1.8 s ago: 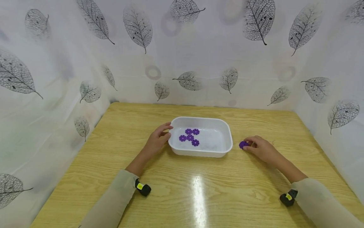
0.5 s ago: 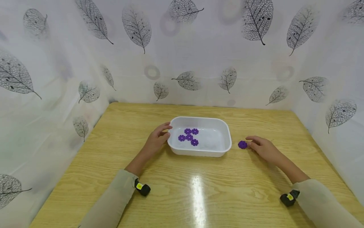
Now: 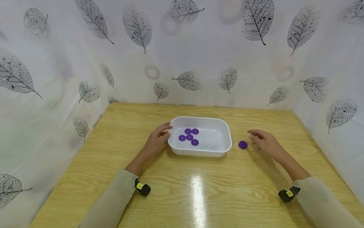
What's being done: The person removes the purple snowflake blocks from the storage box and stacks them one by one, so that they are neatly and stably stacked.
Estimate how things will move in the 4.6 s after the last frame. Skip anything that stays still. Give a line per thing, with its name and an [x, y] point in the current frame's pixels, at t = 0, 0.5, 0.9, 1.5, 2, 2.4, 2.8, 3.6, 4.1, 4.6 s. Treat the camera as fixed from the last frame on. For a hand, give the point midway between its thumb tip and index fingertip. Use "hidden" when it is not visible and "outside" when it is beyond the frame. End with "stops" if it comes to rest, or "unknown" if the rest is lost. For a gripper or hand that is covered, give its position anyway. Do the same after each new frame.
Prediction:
purple snowflake block: [195, 142] [195, 142] [195, 142] [195, 142] [194, 142] [194, 141] [195, 141] [194, 139] [194, 136] [196, 132]
right hand: [249, 134] [229, 122] [209, 126] [195, 137] [195, 143] [195, 141] [194, 142] [194, 141] [194, 137] [195, 133]

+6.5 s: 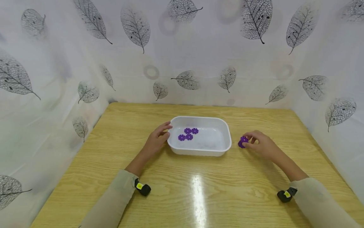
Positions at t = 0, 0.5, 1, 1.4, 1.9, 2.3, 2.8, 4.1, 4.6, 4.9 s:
right hand: [243, 140] [243, 143] [242, 144] [242, 144] [242, 144] [242, 145] [241, 144] [246, 131] [224, 122] [211, 122]

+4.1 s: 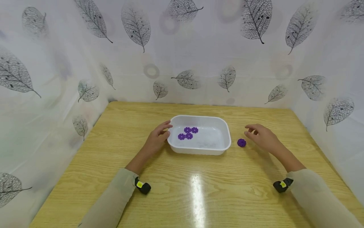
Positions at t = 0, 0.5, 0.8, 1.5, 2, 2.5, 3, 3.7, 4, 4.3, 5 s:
right hand: [245, 130] [224, 121] [211, 121] [191, 127] [191, 128] [194, 131] stops

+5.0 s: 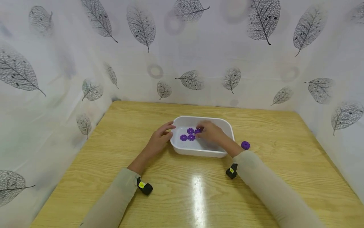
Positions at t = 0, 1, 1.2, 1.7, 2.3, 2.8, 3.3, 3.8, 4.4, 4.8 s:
purple snowflake block: [198, 131] [214, 128] [222, 128] [239, 132] [250, 138] [248, 141] [246, 143] stops
right hand: [196, 133] [211, 129] [219, 129] [237, 131] [248, 139] [246, 141] [244, 143] stops

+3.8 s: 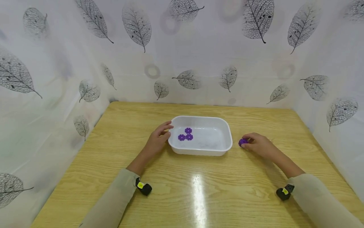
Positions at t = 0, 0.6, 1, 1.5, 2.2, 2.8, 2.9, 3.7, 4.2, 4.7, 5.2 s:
right hand: [242, 142] [242, 143] [242, 143] [243, 140] [232, 122] [206, 125] [201, 126] [188, 136] stops

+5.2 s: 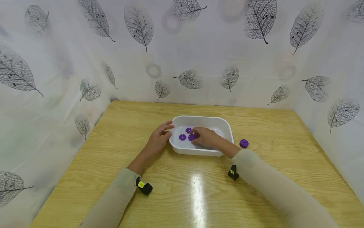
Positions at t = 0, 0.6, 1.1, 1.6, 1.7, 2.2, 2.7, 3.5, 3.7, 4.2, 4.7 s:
purple snowflake block: [192, 137] [192, 138] [192, 137] [192, 132] [193, 132] [204, 127] [220, 130] [243, 133] [247, 135] [248, 139] [245, 141]
right hand: [190, 139] [190, 139] [190, 138] [191, 134] [191, 133] [202, 129] [219, 131] [242, 134] [246, 135] [247, 140] [245, 141]

